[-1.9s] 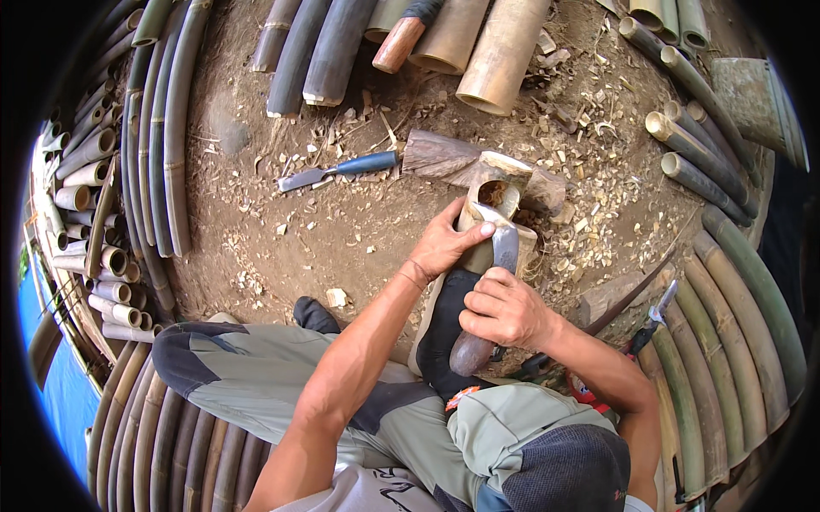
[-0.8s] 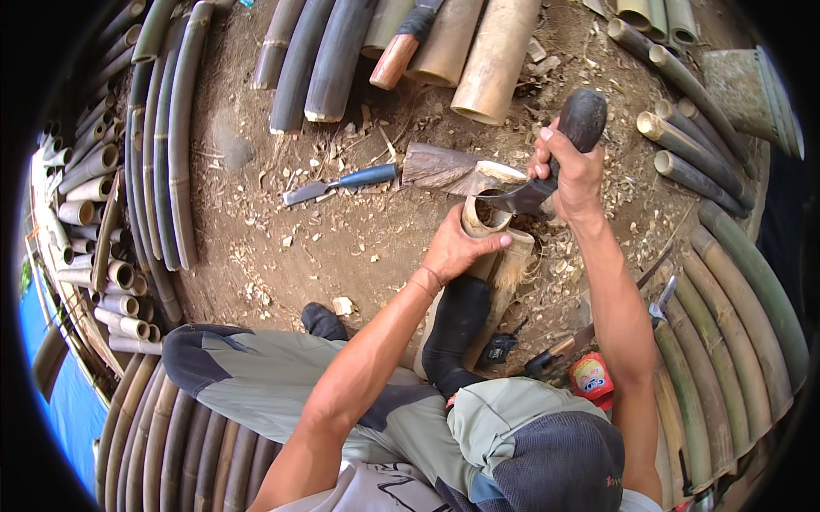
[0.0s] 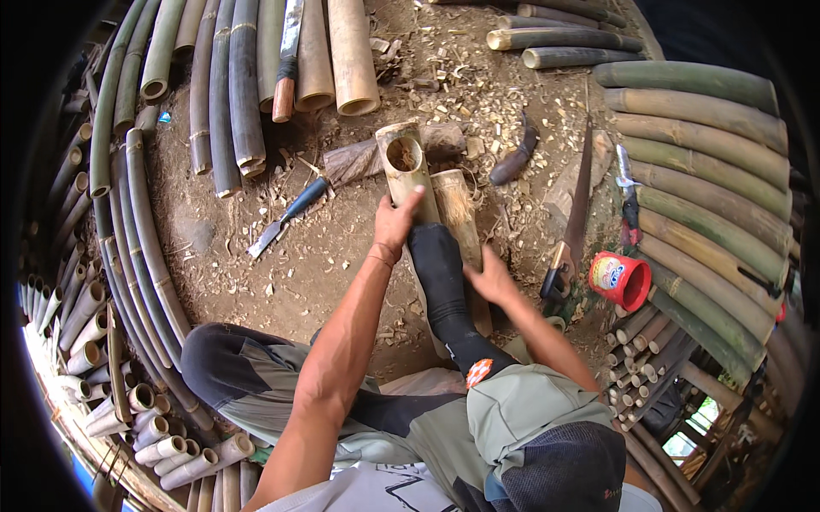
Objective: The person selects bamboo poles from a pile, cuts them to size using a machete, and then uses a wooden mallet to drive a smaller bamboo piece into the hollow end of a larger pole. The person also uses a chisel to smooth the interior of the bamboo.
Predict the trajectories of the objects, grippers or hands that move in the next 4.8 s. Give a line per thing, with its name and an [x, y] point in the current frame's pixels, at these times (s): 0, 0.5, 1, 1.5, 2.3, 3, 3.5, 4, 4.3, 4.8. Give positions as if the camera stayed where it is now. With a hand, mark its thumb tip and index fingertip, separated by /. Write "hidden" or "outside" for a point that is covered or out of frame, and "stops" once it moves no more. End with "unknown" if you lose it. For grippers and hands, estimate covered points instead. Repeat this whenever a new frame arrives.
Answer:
pale green bamboo tube with carved hole: [420, 224] [431, 236] [440, 32] outside [402, 224] [401, 207] stops
short pale wooden mallet: [461, 237] [554, 273] [535, 279] [535, 278] [539, 280] [544, 282] [535, 280] stops
black tape measure with green tape: hidden hidden hidden hidden hidden hidden [489, 289] [473, 264] [430, 273] [393, 267]
left hand: [417, 188]/[403, 193] [458, 221]/[406, 212] [501, 70]/[436, 23] [567, 53]/outside [402, 259]/[435, 248] [371, 227]/[353, 228] [428, 256]/[391, 239] [485, 270]/[458, 225] [439, 278]/[420, 261] [401, 259]/[394, 247]
right hand: [460, 264]/[473, 242] [535, 300]/[563, 283] [514, 313]/[545, 300] [512, 309]/[543, 294] unknown

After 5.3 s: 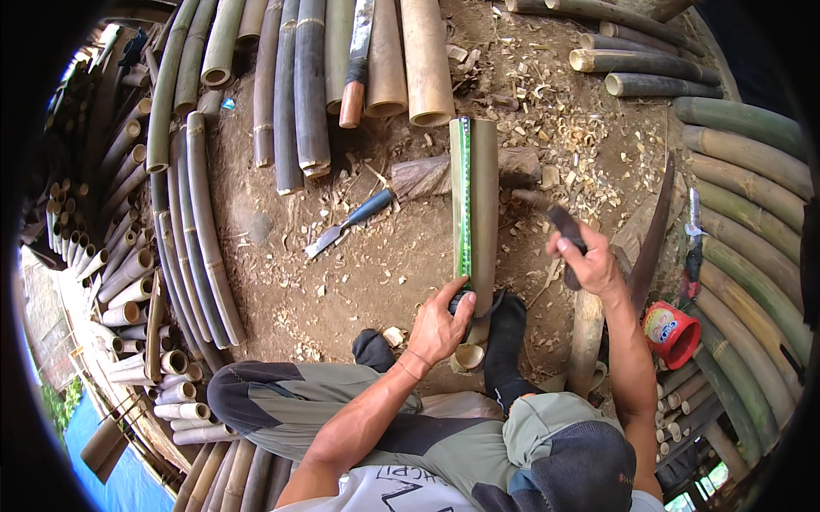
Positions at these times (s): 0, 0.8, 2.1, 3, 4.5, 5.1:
pale green bamboo tube with carved hole: [478, 237] [478, 237] [464, 267] [458, 224] stops
curved carving knife with dark handle: [561, 227] [518, 243] [573, 212] stops
short pale wooden mallet: [587, 335] [587, 335] [582, 301] [592, 308] stops
black tape measure with green tape: [460, 302] hidden [391, 321] stops
machete with orange wooden handle: [359, 58] [359, 58] [359, 58] [359, 58] [577, 223] [526, 219]
blue-grey bamboo pole: [310, 67] [310, 67] [310, 67] [310, 67] [262, 53] [268, 28]
right hand: [560, 241]/[551, 220] [514, 248]/[516, 240] [563, 336]/[599, 312] [540, 293]/[566, 259] [550, 264]/[567, 257] [521, 261]/[539, 241]

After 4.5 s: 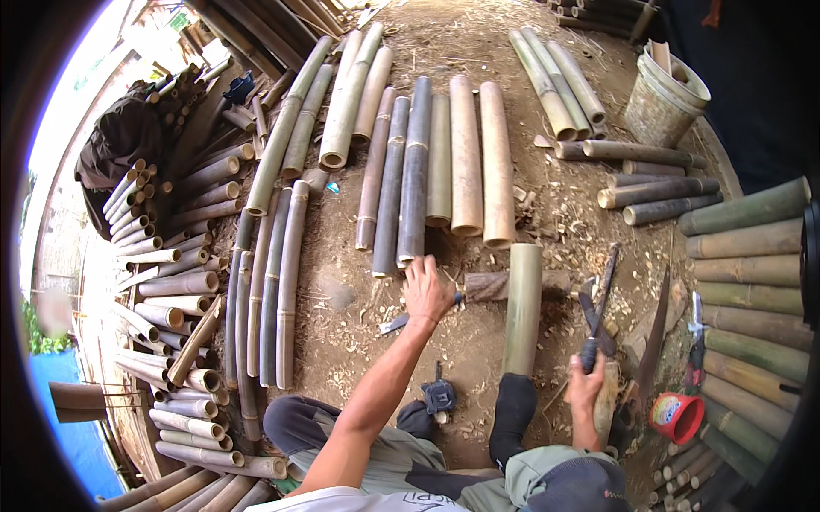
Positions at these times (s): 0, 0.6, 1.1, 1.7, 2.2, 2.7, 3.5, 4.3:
machete with orange wooden handle: [597, 326] [558, 327] [559, 330] [558, 330] [546, 305] [546, 305] [546, 305] [559, 329]
blue-grey bamboo pole: [415, 166] [442, 157] [456, 175] stops
dark brown bamboo pole: hidden [411, 179] [416, 173] [421, 182] [438, 215] [453, 285] [459, 211] [470, 218]
left hand: [450, 283]/[430, 261] [472, 247]/[439, 223] [426, 265]/[395, 240] [413, 250]/[439, 252] [482, 315]/[467, 328] [435, 277]/[437, 231] [492, 242]/[466, 222] [494, 275]/[471, 244]
right hand: [575, 358]/[588, 355] [551, 362]/[567, 346] [551, 362]/[566, 349] [552, 367]/[566, 348] [473, 276]/[463, 265] [590, 380]/[535, 376] [506, 356]/[527, 312] [557, 363]/[567, 346]

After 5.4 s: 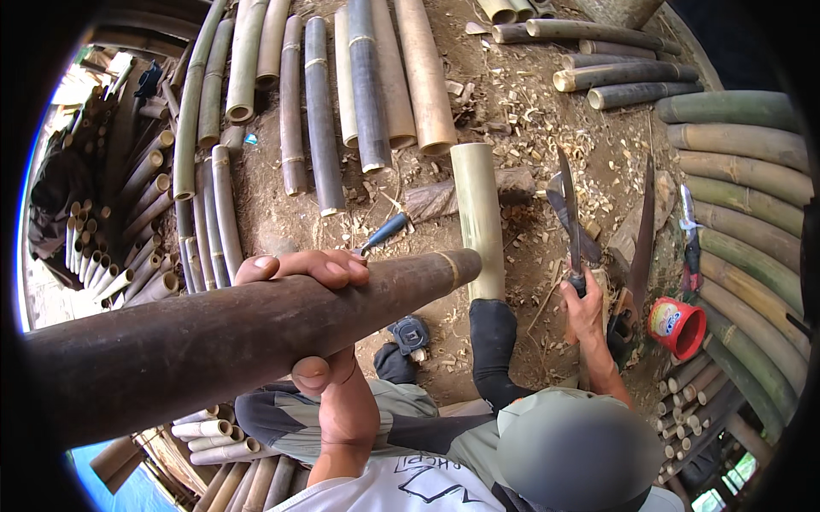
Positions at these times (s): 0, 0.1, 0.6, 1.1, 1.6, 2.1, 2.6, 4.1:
machete with orange wooden handle: [574, 250] [580, 248] [578, 275] [594, 281] [606, 286] [554, 233] [531, 244] [547, 241]
dark brown bamboo pole: [301, 317] [271, 272] [433, 229] [448, 238] [467, 237] [438, 273] stops
left hand: [314, 385]/[255, 251] [336, 301]/[284, 209] [434, 230]/[427, 205] [452, 251]/[442, 220] [445, 261]/[436, 230] [405, 297]/[400, 271] stops
right hand: [564, 284]/[567, 269] [566, 281]/[572, 267] [575, 297]/[578, 283] [585, 299]/[588, 295] [595, 305]/[594, 298] [563, 253]/[555, 252] [537, 269]/[534, 268] [542, 254]/[536, 258]

